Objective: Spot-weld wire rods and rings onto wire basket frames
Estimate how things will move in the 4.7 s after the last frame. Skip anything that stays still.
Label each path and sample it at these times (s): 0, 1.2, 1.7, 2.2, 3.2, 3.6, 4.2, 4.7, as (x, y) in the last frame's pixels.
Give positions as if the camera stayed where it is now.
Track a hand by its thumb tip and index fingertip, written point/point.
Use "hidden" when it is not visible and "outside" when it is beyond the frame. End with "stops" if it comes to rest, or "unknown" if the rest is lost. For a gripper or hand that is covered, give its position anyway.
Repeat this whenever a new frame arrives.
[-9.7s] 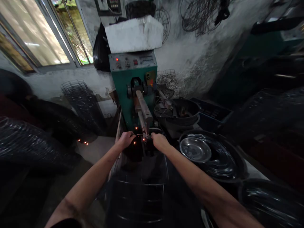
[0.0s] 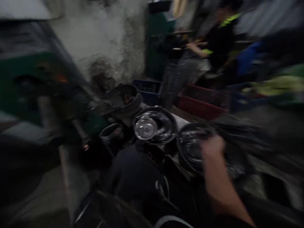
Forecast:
small wire basket frame: hidden hidden (58, 193) (79, 171) (84, 162) (84, 161) (84, 159) (85, 158)
thin wire rod: hidden hidden (108, 136) (99, 156) (96, 147) stops

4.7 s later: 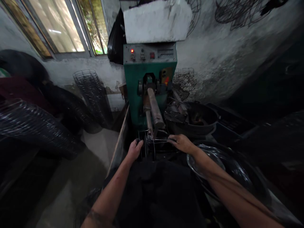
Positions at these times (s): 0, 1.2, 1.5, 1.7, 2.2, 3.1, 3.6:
left hand: (144, 141)/(142, 144) (144, 141)/(142, 145) (144, 141)/(143, 145) (144, 141)/(142, 145) (143, 143)/(141, 144) (143, 151)/(143, 156) (144, 149)/(144, 154)

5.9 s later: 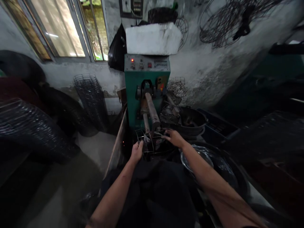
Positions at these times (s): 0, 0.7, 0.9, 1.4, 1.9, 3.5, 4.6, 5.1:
small wire basket frame: (149, 142) (147, 147) (146, 149) (144, 157) (137, 154) (137, 162) (141, 146) (144, 145)
left hand: (144, 140)/(144, 146) (144, 151)/(142, 158) (146, 159)/(144, 162) (144, 170)/(141, 177) (138, 169)/(126, 159) (139, 177)/(126, 164) (140, 157)/(137, 157) (144, 155)/(140, 155)
right hand: (162, 136)/(164, 136) (165, 143)/(168, 142) (166, 145)/(169, 145) (163, 147)/(164, 148) (159, 154)/(160, 158) (155, 164)/(153, 166) (156, 142)/(156, 145) (159, 141)/(159, 143)

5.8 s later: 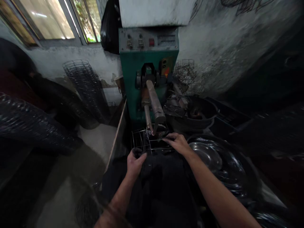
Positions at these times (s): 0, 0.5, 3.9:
small wire basket frame: (145, 143) (148, 141) (138, 154)
left hand: (146, 153)/(142, 153) (148, 149)/(144, 149) (129, 159)/(128, 158)
right hand: (164, 138)/(164, 140) (166, 136)/(167, 138) (159, 151)/(161, 153)

